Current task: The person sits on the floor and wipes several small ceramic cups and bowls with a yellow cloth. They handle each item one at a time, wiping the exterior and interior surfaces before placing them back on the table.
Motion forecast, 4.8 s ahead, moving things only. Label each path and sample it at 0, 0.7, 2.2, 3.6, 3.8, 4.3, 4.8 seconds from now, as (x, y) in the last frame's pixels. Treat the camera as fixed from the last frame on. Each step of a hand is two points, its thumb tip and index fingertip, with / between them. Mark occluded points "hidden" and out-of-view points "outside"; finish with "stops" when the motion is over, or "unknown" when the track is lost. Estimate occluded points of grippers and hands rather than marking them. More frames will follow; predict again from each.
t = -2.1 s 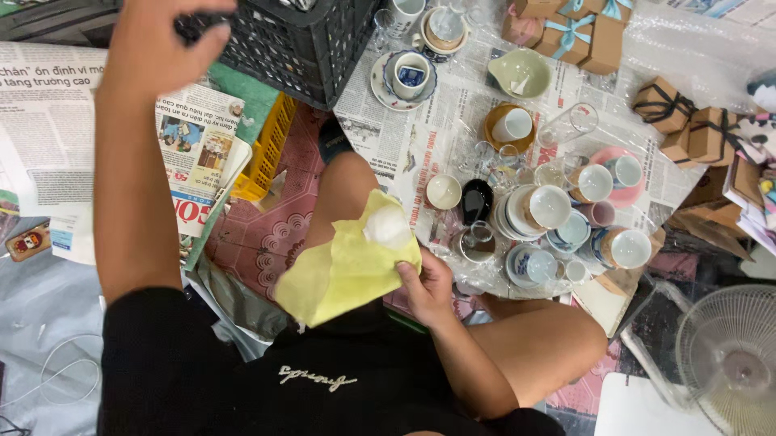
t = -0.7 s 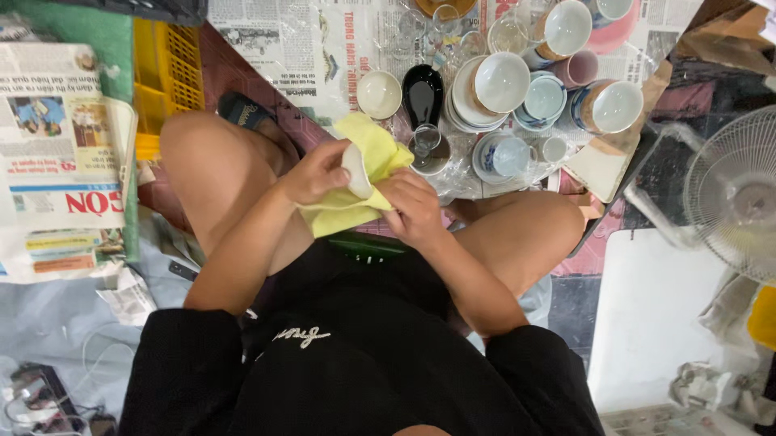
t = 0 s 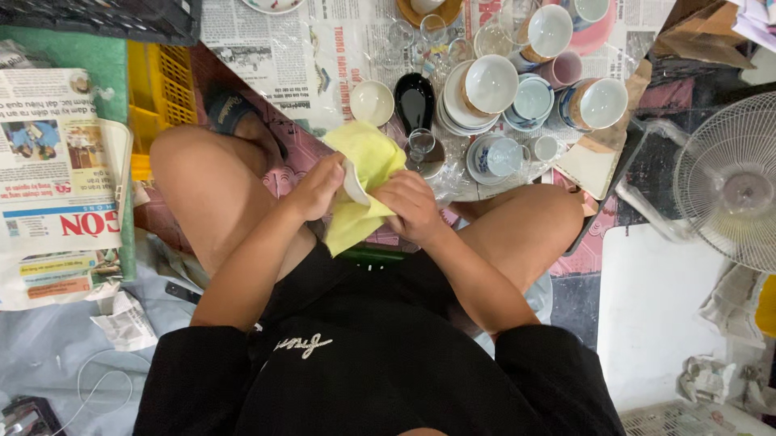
yellow cloth: (364, 184) (368, 178) (381, 211) (380, 233) (377, 216) (380, 180) (381, 177)
small white ceramic cup: (353, 182) (358, 181) (377, 211) (435, 203) (426, 174) (377, 149) (366, 154)
left hand: (338, 172)/(366, 163) (368, 205)/(365, 145) (386, 226)/(386, 186) (425, 226)/(447, 186) (404, 205)/(430, 142) (367, 165)/(382, 121) (349, 125)/(376, 126)
right hand: (374, 205)/(375, 193) (381, 198)/(378, 189) (393, 249)/(410, 163) (405, 217)/(402, 187) (415, 198)/(414, 181) (384, 190)/(382, 168) (387, 193)/(384, 186)

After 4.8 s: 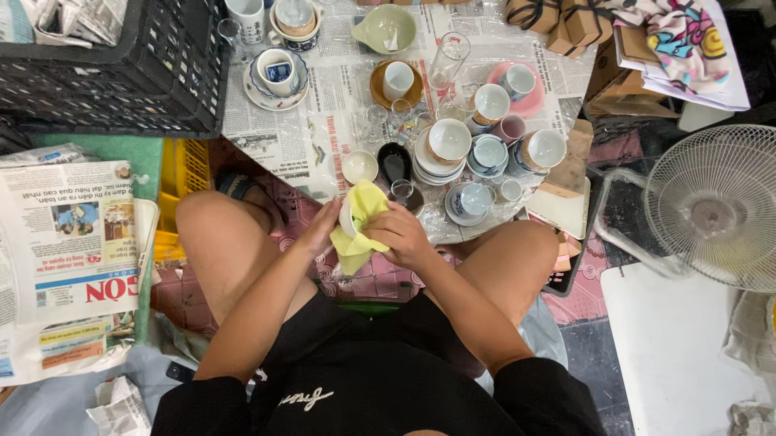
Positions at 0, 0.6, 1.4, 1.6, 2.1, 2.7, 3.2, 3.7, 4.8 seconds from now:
yellow cloth: (361, 226) (366, 223) (363, 211) (370, 211) (361, 218) (365, 220) (360, 227) (357, 224) (346, 228)
small white ceramic cup: (350, 216) (353, 208) (351, 200) (356, 201) (353, 203) (359, 198) (360, 197) (354, 210) (347, 204)
left hand: (336, 198)/(360, 199) (354, 226)/(352, 186) (348, 217)/(360, 198) (358, 228)/(355, 176) (343, 201)/(358, 211) (366, 224)/(358, 177) (367, 223)/(355, 173) (336, 210)/(365, 201) (337, 201)/(363, 205)
right hand: (368, 240)/(365, 233) (372, 229)/(368, 221) (369, 230)/(367, 219) (370, 231)/(370, 218) (371, 229)/(368, 217) (379, 225)/(378, 216) (379, 219)/(371, 205) (382, 233)/(375, 179) (360, 236)/(355, 213)

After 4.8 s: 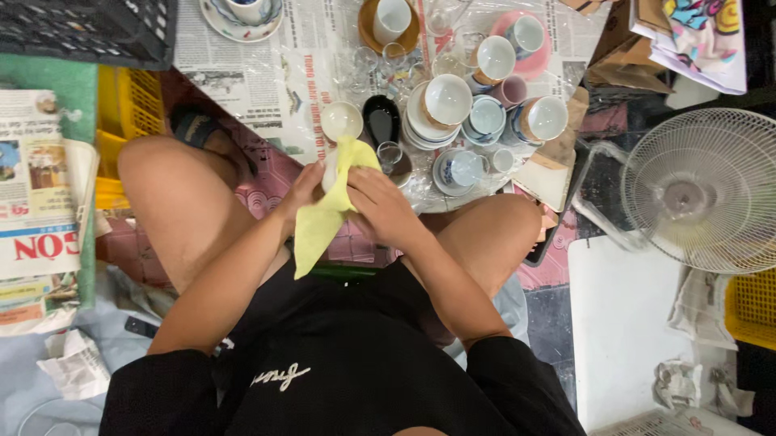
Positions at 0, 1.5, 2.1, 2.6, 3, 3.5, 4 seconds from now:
yellow cloth: (330, 203) (315, 214) (337, 200) (338, 200) (344, 199) (353, 200) (352, 194)
small white ceramic cup: (331, 170) (338, 173) (360, 154) (362, 154) (352, 158) (360, 156) hidden
left hand: (318, 162)/(347, 167) (333, 173)/(356, 156) (363, 179)/(362, 134) (343, 161)/(351, 136) (349, 181)/(357, 133) (365, 189)/(361, 137) (367, 193)/(368, 154)
right hand: (345, 213)/(342, 186) (354, 203)/(359, 190) (377, 181)/(370, 165) (376, 187)/(369, 173) (365, 196)/(365, 187) (375, 190)/(366, 173) (391, 201)/(386, 135)

